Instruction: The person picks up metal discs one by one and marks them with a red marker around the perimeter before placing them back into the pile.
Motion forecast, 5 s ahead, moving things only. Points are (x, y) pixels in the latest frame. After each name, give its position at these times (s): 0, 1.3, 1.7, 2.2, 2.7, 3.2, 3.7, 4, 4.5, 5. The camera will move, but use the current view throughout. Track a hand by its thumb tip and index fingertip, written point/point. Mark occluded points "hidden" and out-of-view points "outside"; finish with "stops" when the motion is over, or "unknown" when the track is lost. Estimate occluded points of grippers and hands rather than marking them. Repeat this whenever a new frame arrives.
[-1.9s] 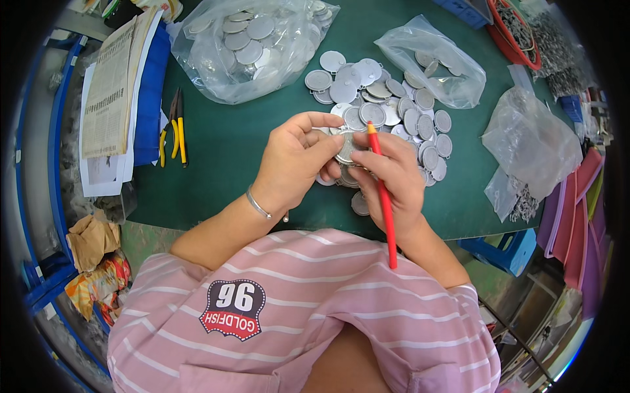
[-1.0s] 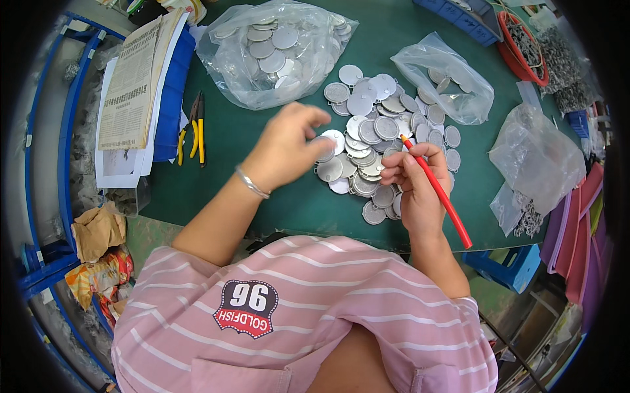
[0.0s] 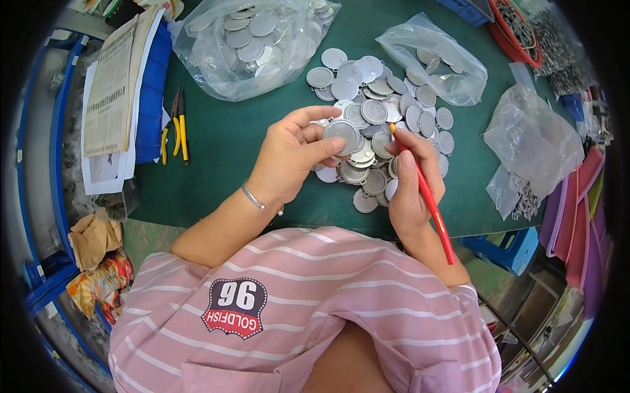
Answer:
red pen-shaped tool: (426, 194) (428, 194) (430, 186) (422, 204) (414, 210) (415, 210) (387, 195) (416, 174) (431, 176) (411, 173)
round silver metal disc: (341, 138) (338, 146) (344, 154) (339, 146) (340, 150) (339, 145) (340, 144) (357, 143) (249, 15) (249, 15)
left hand: (341, 135)/(340, 115) (339, 139)/(340, 127) (342, 148)/(346, 134) (336, 136)/(337, 129) (339, 139)/(338, 132) (336, 134)/(336, 130) (337, 131)/(338, 129) (344, 142)/(348, 150) (294, 82)/(292, 66) (328, 129)/(332, 125)
right hand: (402, 153)/(402, 133) (389, 163)/(391, 168) (394, 157)/(393, 163) (387, 172)/(391, 176) (371, 179)/(377, 179) (378, 179)/(383, 179) (357, 165)/(360, 157) (382, 139)/(383, 130) (403, 137)/(400, 130) (378, 137)/(377, 133)

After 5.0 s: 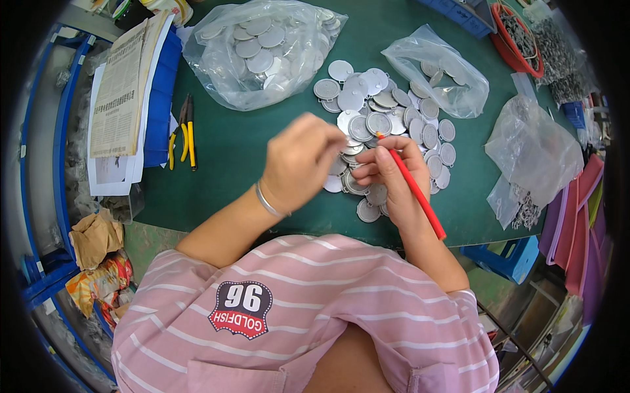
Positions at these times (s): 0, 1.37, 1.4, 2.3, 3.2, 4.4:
red pen-shaped tool: (413, 186) (424, 210) (424, 210) (424, 218) (415, 222) (403, 215)
right hand: (382, 150)/(381, 146) (392, 177)/(392, 179) (391, 177)/(391, 179) (390, 187)/(392, 190) (380, 189)/(386, 191) (372, 183)/(379, 179)

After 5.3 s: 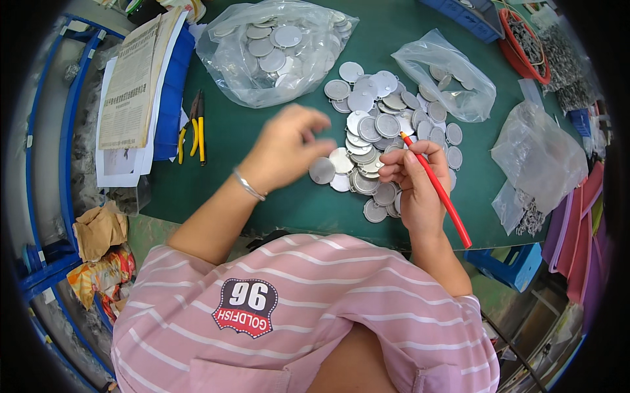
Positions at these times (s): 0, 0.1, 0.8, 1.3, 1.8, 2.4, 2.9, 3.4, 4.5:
red pen-shaped tool: (438, 189) (437, 190) (417, 197) (437, 206) (419, 247) (410, 246) (404, 248) (420, 244) (405, 226)
round silver metal disc: (322, 170) (324, 171) (370, 171) (363, 182) (345, 179) (344, 179) (345, 175) (346, 173) (351, 181)
left hand: (328, 150)/(326, 125) (328, 172)/(327, 149) (359, 166)/(359, 149) (368, 174)/(366, 164) (344, 167)/(336, 159) (344, 167)/(337, 159) (346, 163)/(338, 156) (345, 163)/(339, 154) (346, 164)/(347, 161)
right hand: (412, 153)/(409, 148) (410, 154)/(408, 149) (382, 162)/(396, 149) (405, 158)/(404, 136) (385, 211)/(392, 215) (371, 211)/(379, 216) (361, 214)/(369, 219) (384, 208)/(392, 213) (378, 194)/(382, 189)

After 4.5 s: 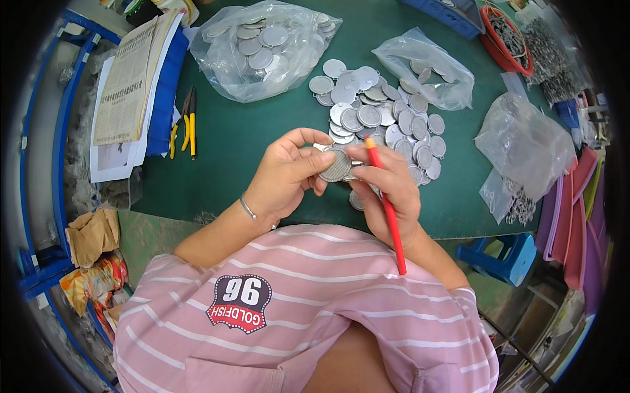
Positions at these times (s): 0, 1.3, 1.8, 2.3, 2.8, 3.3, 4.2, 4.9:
red pen-shaped tool: (388, 205) (424, 184) (407, 176) (423, 198) (418, 200) (423, 200) (399, 191) (422, 176)
round silver metal disc: (334, 165) (249, 34) (249, 34) (249, 34) (249, 34) (249, 34) (249, 34) hidden
round silver metal disc: (321, 84) hidden (358, 141) (340, 139) (342, 143) (342, 142) (350, 140) (276, 25)
left hand: (328, 148)/(330, 148) (318, 91)/(323, 87) (353, 155)/(351, 138) (338, 135)/(341, 127) (340, 142)/(345, 131) (339, 142)/(345, 130) (338, 138)/(346, 150) (280, 61)/(293, 56)
right hand: (360, 176)/(363, 169) (392, 152)/(391, 147) (374, 140)/(383, 134) (395, 165)/(394, 162) (381, 168)/(385, 170) (387, 167)/(391, 171) (367, 158)/(371, 149) (393, 142)/(391, 136)

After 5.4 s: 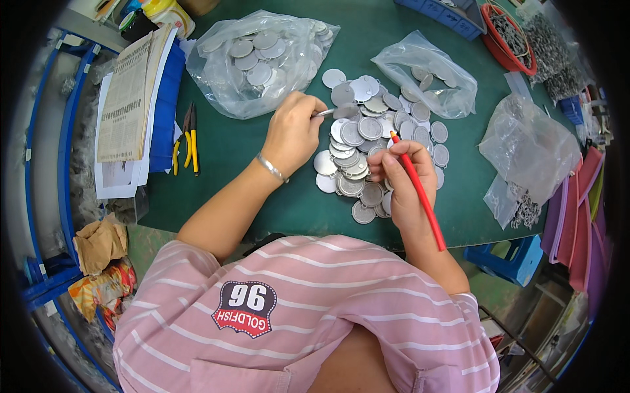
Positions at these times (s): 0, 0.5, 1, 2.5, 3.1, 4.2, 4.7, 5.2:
red pen-shaped tool: (420, 190) (408, 192) (421, 218) (426, 204) (424, 195) (425, 190) (427, 192) (405, 192)
round silver metal disc: (323, 113) (350, 158) (342, 156) (346, 171) (340, 162) (326, 111) hidden hidden
round silver metal disc: hidden (336, 116) (336, 116) (336, 116) (336, 116) hidden (337, 115) (349, 152)
left hand: (321, 119)/(323, 105) (348, 154)/(347, 148) (339, 152)/(341, 144) (342, 167)/(347, 156) (336, 155)/(341, 150) (309, 125)/(318, 129) (347, 124)/(333, 105) (348, 142)/(346, 137)
right hand: (389, 156)/(393, 148) (374, 155)/(382, 150) (397, 183)/(400, 178) (393, 175)/(393, 178) (399, 162)/(394, 160) (397, 153)/(391, 149) (399, 155)/(393, 151) (372, 161)/(379, 150)

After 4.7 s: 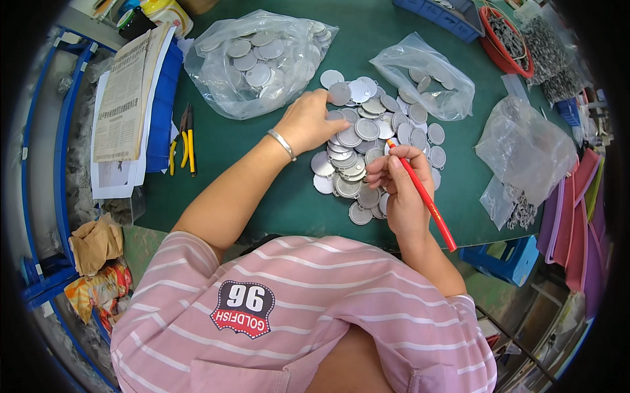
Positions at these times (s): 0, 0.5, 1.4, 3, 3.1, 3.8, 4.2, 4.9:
red pen-shaped tool: (424, 195) (402, 195) (421, 216) (411, 221) (411, 221) (403, 225) (414, 192) (421, 197)
round silver metal disc: (335, 117) (347, 154) (343, 166) (342, 165) (342, 165) (342, 163) (356, 163) (258, 76)
left hand: (345, 126)/(330, 107) (346, 144)/(344, 139) (344, 156)/(340, 150) (343, 153)/(335, 152) (342, 153)/(335, 152) (341, 151)/(335, 150) (341, 157)/(342, 169) (339, 132)/(330, 118)
right hand: (396, 157)/(390, 153) (370, 163)/(376, 152) (387, 186)/(389, 189) (372, 189)/(377, 191) (372, 190)/(377, 192) (357, 193)/(361, 192) (372, 161)/(379, 157) (391, 161)/(392, 156)

